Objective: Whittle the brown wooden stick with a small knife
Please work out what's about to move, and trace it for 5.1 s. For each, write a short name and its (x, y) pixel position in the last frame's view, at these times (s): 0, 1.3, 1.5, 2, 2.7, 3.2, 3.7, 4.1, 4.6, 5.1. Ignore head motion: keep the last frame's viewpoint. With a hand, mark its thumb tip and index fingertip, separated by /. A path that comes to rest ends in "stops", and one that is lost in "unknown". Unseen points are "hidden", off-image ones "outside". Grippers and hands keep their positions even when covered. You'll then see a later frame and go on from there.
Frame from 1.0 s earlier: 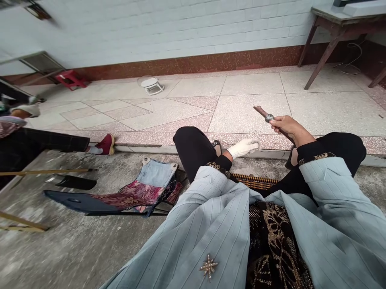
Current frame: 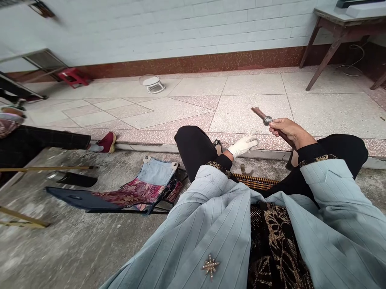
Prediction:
brown wooden stick wrapped with metal wire: (274, 125) (274, 126) (276, 133) (274, 134) (280, 145) (275, 125) (277, 151) (275, 124) (278, 138) (272, 131)
right hand: (267, 125)/(269, 127) (268, 127)/(270, 129) (269, 135)/(271, 135) (269, 140)/(268, 141) (272, 151)/(272, 150) (268, 126)/(268, 128) (271, 157)/(272, 157) (269, 124)/(270, 126) (268, 141)/(270, 140) (268, 135)/(268, 137)

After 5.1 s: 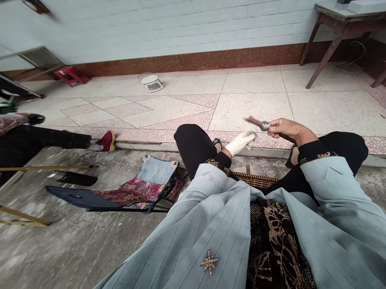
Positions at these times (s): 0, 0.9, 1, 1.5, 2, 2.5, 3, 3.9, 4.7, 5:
brown wooden stick wrapped with metal wire: (272, 128) (274, 148) (272, 133) (274, 125) (274, 148) (272, 125) (278, 134) (275, 123) (271, 127) (276, 132)
left hand: (258, 135)/(258, 142) (258, 141)/(257, 144) (258, 137)/(257, 142) (261, 141)/(260, 147) (260, 143)/(258, 146) unknown
right hand: (268, 133)/(267, 134) (270, 152)/(269, 153) (268, 138)/(266, 138) (268, 127)/(269, 127) (271, 154)/(272, 154) (265, 125)/(267, 126) (269, 136)/(273, 136) (269, 124)/(271, 126) (266, 129)/(266, 131) (267, 133)/(269, 132)

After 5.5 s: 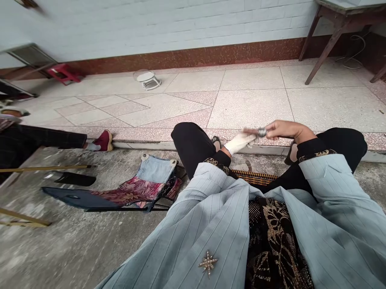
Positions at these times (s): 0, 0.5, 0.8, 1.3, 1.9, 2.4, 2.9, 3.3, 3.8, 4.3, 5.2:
brown wooden stick wrapped with metal wire: (270, 133) (276, 125) (278, 139) (269, 124) (276, 147) (272, 121) (275, 147) (278, 117) (271, 143) (276, 124) (273, 129)
left hand: (258, 136)/(257, 141) (261, 143)/(259, 148) (259, 143)/(257, 147) (259, 136)/(257, 141) (260, 146)/(258, 147) (260, 140)/(259, 145) (259, 144)/(257, 145) (261, 141)/(259, 145) (257, 137)/(256, 140) (264, 146)/(263, 151) (256, 145)/(255, 149)
right hand: (265, 140)/(265, 141) (268, 126)/(270, 126) (269, 145)/(271, 144) (262, 124)/(265, 126) (269, 156)/(272, 155) (266, 121)/(268, 123) (270, 154)/(272, 154) (271, 118)/(273, 119) (269, 149)/(267, 150) (269, 127)/(271, 126) (267, 132)/(268, 131)

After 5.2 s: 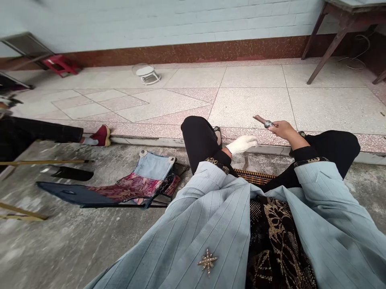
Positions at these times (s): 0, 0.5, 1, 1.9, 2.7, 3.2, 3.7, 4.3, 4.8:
brown wooden stick wrapped with metal wire: (274, 128) (273, 132) (276, 129) (278, 141) (279, 138) (274, 129) (281, 133) (273, 128) (273, 151)
right hand: (269, 130)/(269, 130) (267, 136)/(265, 137) (270, 130)/(272, 128) (269, 143)/(270, 143) (270, 139)/(272, 137) (270, 129)/(270, 130) (273, 132)/(276, 131) (269, 130)/(268, 132) (271, 157)/(270, 158)

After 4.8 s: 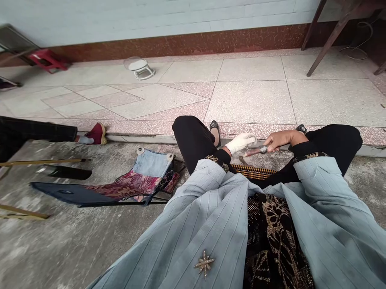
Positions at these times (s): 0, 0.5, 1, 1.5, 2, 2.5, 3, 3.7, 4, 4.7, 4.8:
brown wooden stick wrapped with metal wire: (271, 147) (269, 129) (270, 142) (274, 128) (270, 133) (272, 129) (270, 138) (276, 144) (271, 135) (277, 137) (276, 146)
right hand: (270, 153)/(269, 154) (263, 131)/(262, 132) (267, 150)/(265, 150) (266, 129)/(268, 128) (266, 137)/(262, 137) (265, 130)/(266, 129) (266, 143)/(263, 143) (269, 149)/(269, 147) (266, 138)/(262, 138) (267, 141)/(268, 139) (267, 153)/(268, 151)

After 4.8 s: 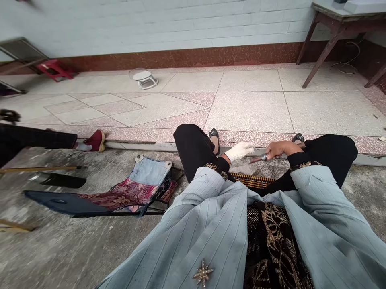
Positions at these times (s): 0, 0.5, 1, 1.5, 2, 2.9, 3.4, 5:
brown wooden stick wrapped with metal wire: (274, 153) (269, 138) (265, 153) (266, 121) (259, 96) (262, 110) (259, 99) (262, 125)
left hand: (254, 150)/(253, 153) (256, 152)/(254, 157) (256, 147)/(253, 151) (252, 135)/(252, 136) (250, 101)/(250, 110) (246, 115)/(244, 116) (248, 101)/(250, 108) (245, 113)/(247, 115)
right hand: (266, 161)/(267, 159) (261, 136)/(263, 140) (260, 157)/(262, 159) (258, 122)/(260, 123) (255, 97)/(254, 101) (257, 111)/(259, 113) (254, 98)/(256, 103) (262, 129)/(260, 132)

